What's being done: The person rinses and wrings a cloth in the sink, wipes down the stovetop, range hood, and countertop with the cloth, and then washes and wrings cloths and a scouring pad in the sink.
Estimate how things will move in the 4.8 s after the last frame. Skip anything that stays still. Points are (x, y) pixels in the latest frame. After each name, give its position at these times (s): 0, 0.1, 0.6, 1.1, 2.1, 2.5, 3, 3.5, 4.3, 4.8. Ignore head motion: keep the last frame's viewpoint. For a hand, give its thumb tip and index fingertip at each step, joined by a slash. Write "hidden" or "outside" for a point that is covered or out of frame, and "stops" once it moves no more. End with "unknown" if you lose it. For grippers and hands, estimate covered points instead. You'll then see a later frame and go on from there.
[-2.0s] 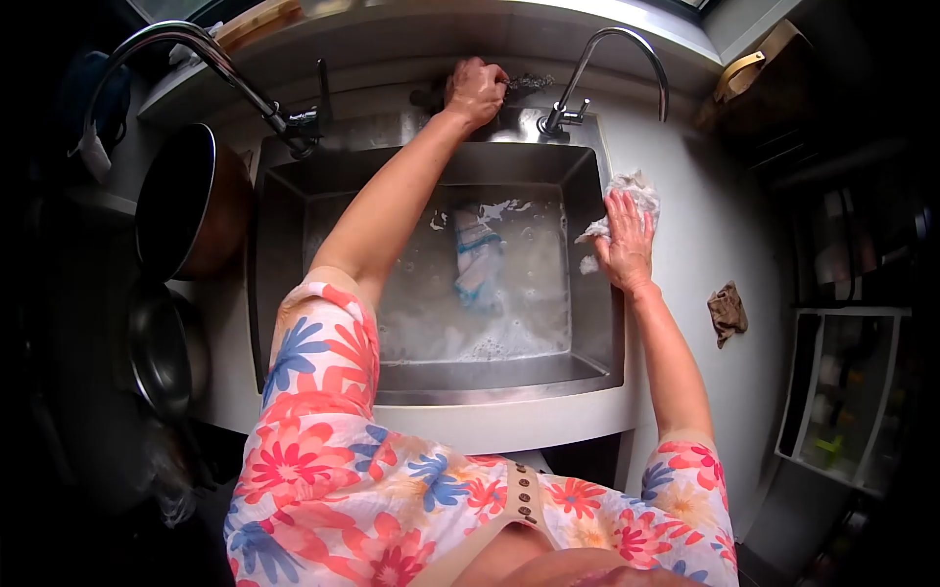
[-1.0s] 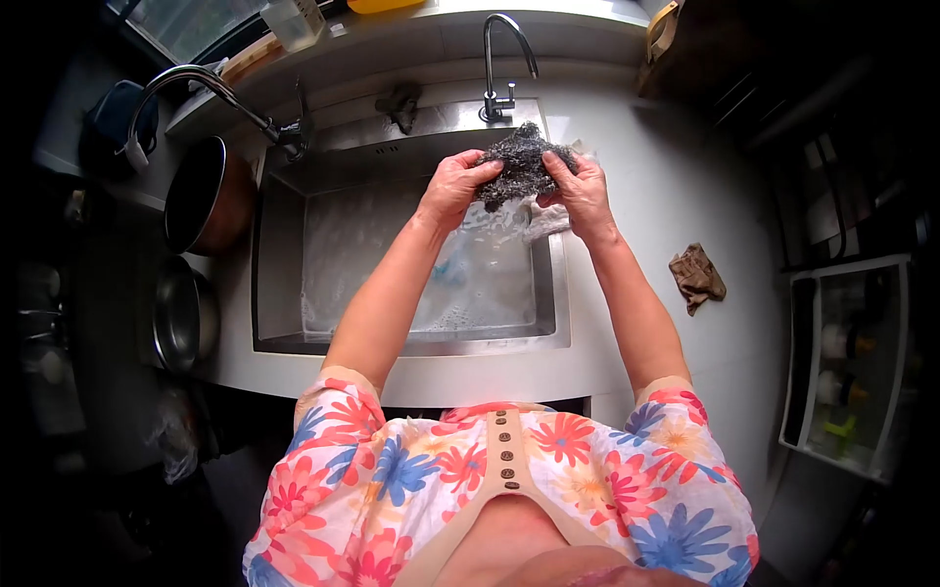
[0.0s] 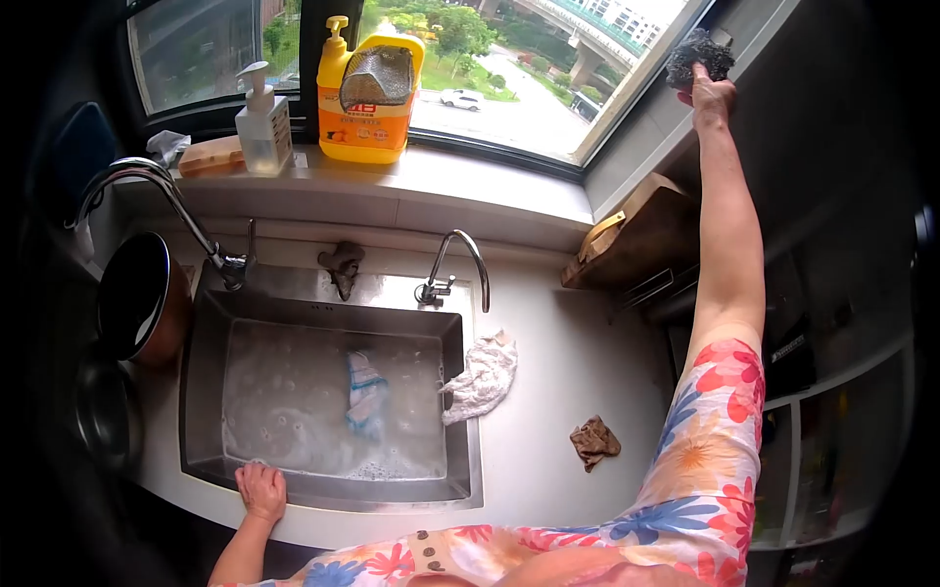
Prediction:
steel wool scrubber: (699, 60) (705, 43) (686, 63) (665, 67) hidden hidden hidden hidden hidden hidden
white dishcloth: (483, 376) (483, 376) (483, 376) (483, 376) (478, 310) (401, 285) (273, 281) (336, 289) stops
gray mesh scouring cloth: (342, 266) (342, 266) (342, 266) (342, 266) (342, 266) (320, 311) (259, 369) (269, 373) (284, 378) (287, 374)
left hand: (280, 476)/(276, 475) (279, 476)/(275, 476) (277, 476)/(275, 477) (275, 474)/(274, 474) (336, 318)/(337, 303) (312, 327)/(316, 324) (244, 355)/(257, 354) (298, 385)/(301, 377) (274, 362)/(280, 361) (279, 367)/(278, 363)
right hand: (693, 61)/(697, 70) (697, 45)/(701, 57) (683, 65)/(689, 82) (570, 249)/(570, 240) (462, 317)/(473, 301) (393, 301)/(395, 285) (286, 281)/(285, 263) (345, 292)/(342, 270) (342, 293)/(337, 272) (338, 290)/(334, 272)

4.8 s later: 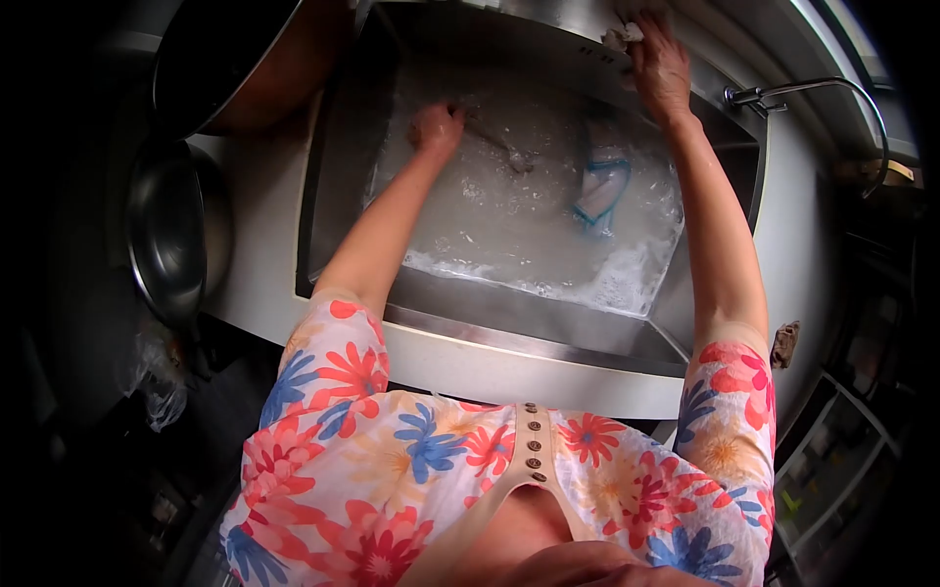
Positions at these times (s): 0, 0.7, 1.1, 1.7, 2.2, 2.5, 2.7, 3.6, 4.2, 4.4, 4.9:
white dishcloth: (629, 34) (629, 33) (628, 33) (628, 31) (629, 32) (629, 31) (630, 32) (655, 30) stops
gray mesh scouring cloth: (485, 136) (439, 110) (450, 105) (465, 98) (457, 123) (450, 122) (441, 120) (527, 166) (566, 200) (499, 238) (264, 302)
left hand: (475, 126)/(471, 120) (427, 90)/(429, 86) (511, 68)/(510, 60) (462, 75)/(468, 72) (465, 85)/(467, 95) (447, 78)/(451, 83) (439, 87)/(439, 80) (513, 222)/(522, 161) (410, 295)/(412, 263) (405, 296)/(408, 263) (279, 322)/(269, 300)
right hand: (636, 41)/(635, 15) (634, 43)/(633, 15) (634, 43)/(633, 14) (635, 43)/(634, 13) (635, 42)/(634, 11) (635, 42)/(633, 12) (633, 41)/(632, 13) (530, 166)/(517, 157) (571, 196)/(560, 195) (501, 237)/(492, 232) (263, 304)/(266, 296)

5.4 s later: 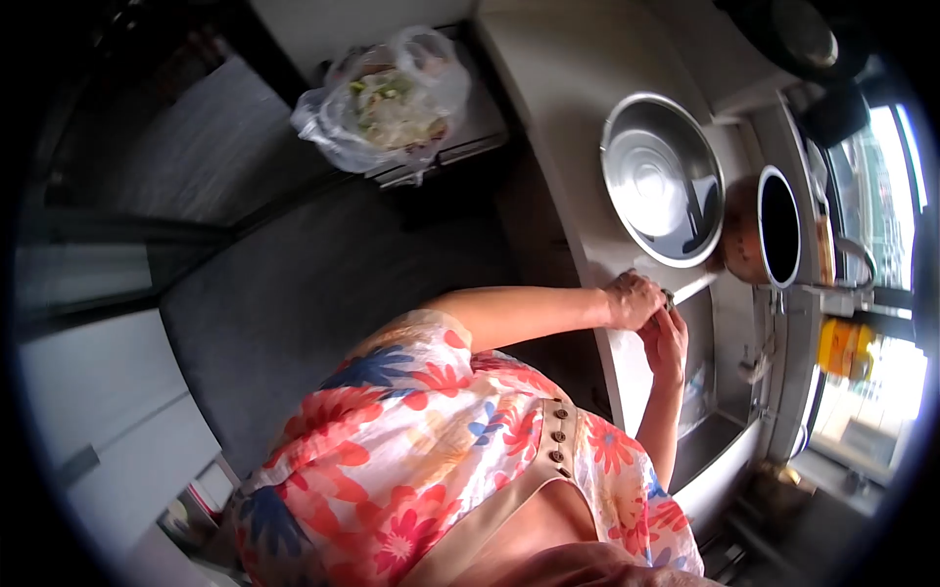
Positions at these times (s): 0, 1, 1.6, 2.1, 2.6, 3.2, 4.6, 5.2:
gray mesh scouring cloth: (665, 299) (677, 303) (639, 259) (646, 276) (654, 281) (661, 284) (697, 331) (715, 338)
white cloth with blue trim: (745, 393) (745, 393) (704, 367) (749, 304) (737, 284) (660, 311) (626, 331) (626, 331)
left hand: (649, 314)/(652, 305) (671, 307)/(680, 296) (629, 265)/(642, 251) (634, 284)/(649, 269) (642, 290)/(655, 275) (650, 292)/(662, 277) (706, 322)/(707, 324) (721, 297)/(718, 314)
right hand: (661, 304)/(653, 297) (703, 385)/(699, 381) (691, 369)/(686, 369) (742, 299)/(734, 297) (700, 279)/(695, 284) (666, 312)/(663, 317) (709, 342)/(700, 338) (724, 348)/(716, 337)

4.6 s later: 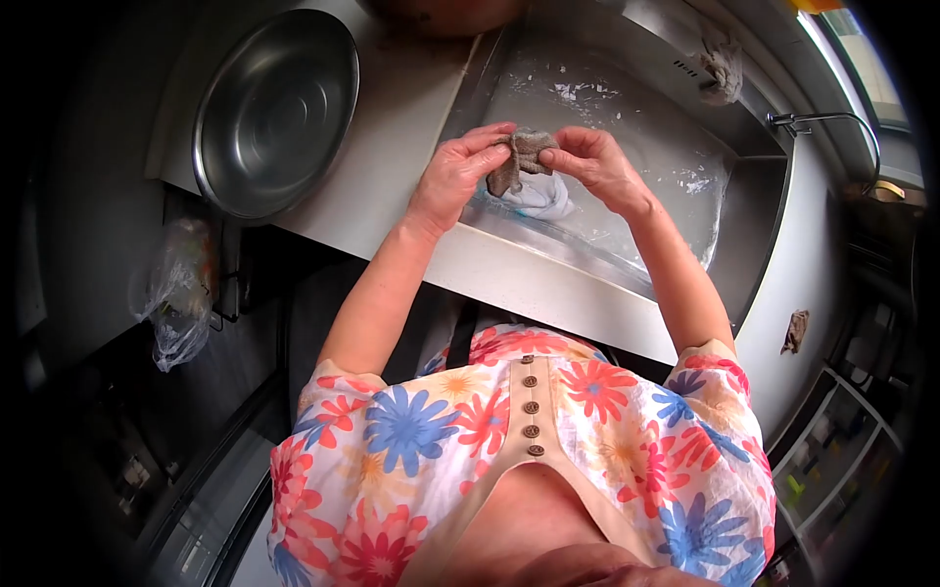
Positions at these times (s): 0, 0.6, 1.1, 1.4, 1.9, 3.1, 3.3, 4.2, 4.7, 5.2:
gray mesh scouring cloth: (520, 158) (572, 133) (602, 160) (603, 145) (610, 136) (579, 129) (584, 142) (774, 128) (593, 140) (434, 153)
left hand: (510, 140)/(528, 135) (515, 85)/(549, 102) (592, 125)/(604, 144) (579, 123)/(579, 117) (581, 117)/(597, 114) (577, 147)/(582, 134) (581, 157)/(588, 145) (580, 150)/(578, 129) (586, 145)/(579, 125) (424, 158)/(427, 142)
right hand: (555, 154)/(550, 155) (599, 135)/(578, 128) (620, 146)/(601, 142) (637, 145)/(623, 140) (655, 142)/(645, 130) (602, 114)/(595, 105) (600, 120)/(605, 104) (729, 128)/(713, 115) (600, 137)/(591, 141) (567, 136)/(565, 114)

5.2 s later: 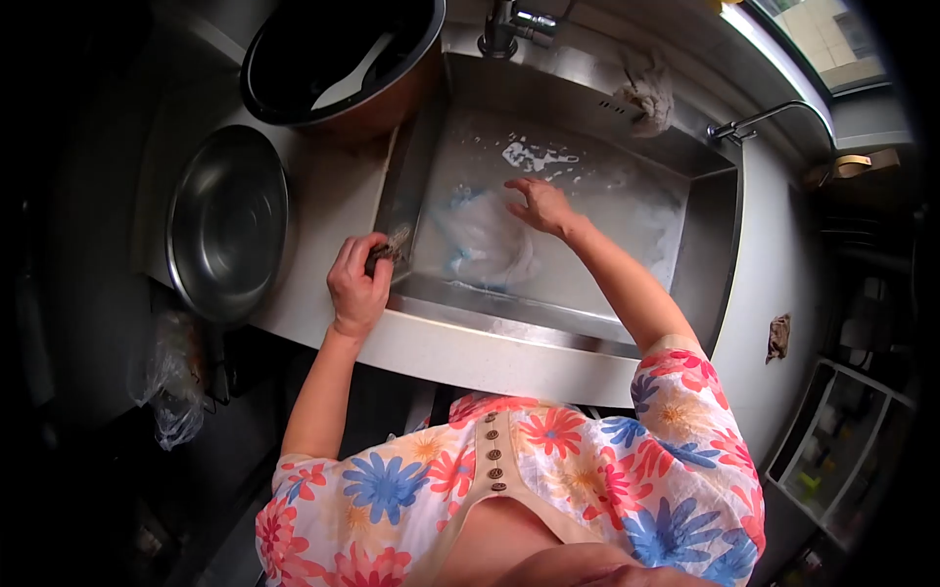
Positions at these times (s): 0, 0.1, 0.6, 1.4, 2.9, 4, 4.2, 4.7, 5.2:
white dishcloth: (646, 95) (646, 95) (646, 95) (637, 86) outside (604, 68) stops
gray mesh scouring cloth: (389, 249) (386, 251) (391, 245) (393, 247) (396, 246) (388, 242) (371, 241) outside outside
left hand: (381, 254)/(381, 240) (378, 257)/(378, 242) (384, 254)/(384, 237) (387, 253)/(389, 238) (387, 251)/(389, 236) (381, 248)/(379, 233) (367, 244)/(365, 229) outside outside
right hand: (518, 204)/(514, 182) (560, 141)/(554, 125) outside (625, 78)/(630, 62) outside outside outside (580, 139)/(572, 134) (586, 303)/(582, 298)

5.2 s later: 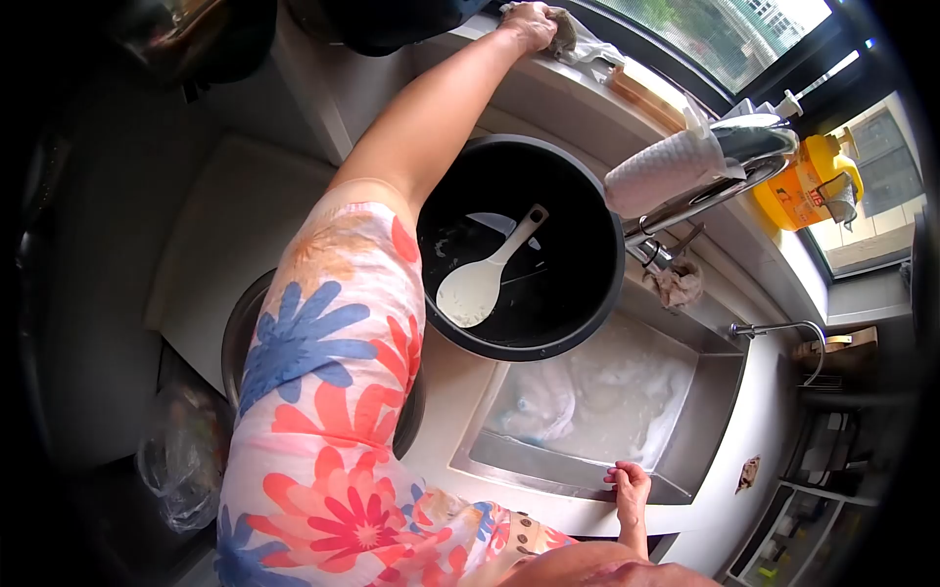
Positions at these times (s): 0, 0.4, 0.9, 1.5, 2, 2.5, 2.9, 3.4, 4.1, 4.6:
white dishcloth: (679, 282) (679, 282) (679, 282) (679, 282) (679, 282) (679, 282) (679, 282) (679, 282) (613, 368) (600, 430)
white cloth with blue trim: (538, 401) (538, 401) (538, 401) (538, 401) (538, 401) (577, 390) (619, 376) (607, 378) (587, 379) (613, 390)
crumpled white plastic wrapper: (590, 50) (596, 59) (523, 21) (516, 20) hidden hidden hidden hidden hidden hidden
left hand: (548, 23)/(548, 22) (558, 32)/(561, 31) (500, 6)/(486, 2) (507, 46)/(502, 22) (518, 89)/(514, 64) (599, 436)/(612, 412) (594, 377)/(583, 377) (590, 371)/(588, 368) (565, 359)/(563, 360) (609, 411)/(610, 395)
right hand: (619, 469)/(616, 465) (613, 469)/(609, 464) (613, 470)/(608, 465) (609, 470)/(605, 466) (602, 430)/(612, 410) (607, 382)/(611, 377) (639, 380)/(644, 368) (634, 364)/(636, 362) (626, 384)/(627, 370) (752, 446)/(752, 438)

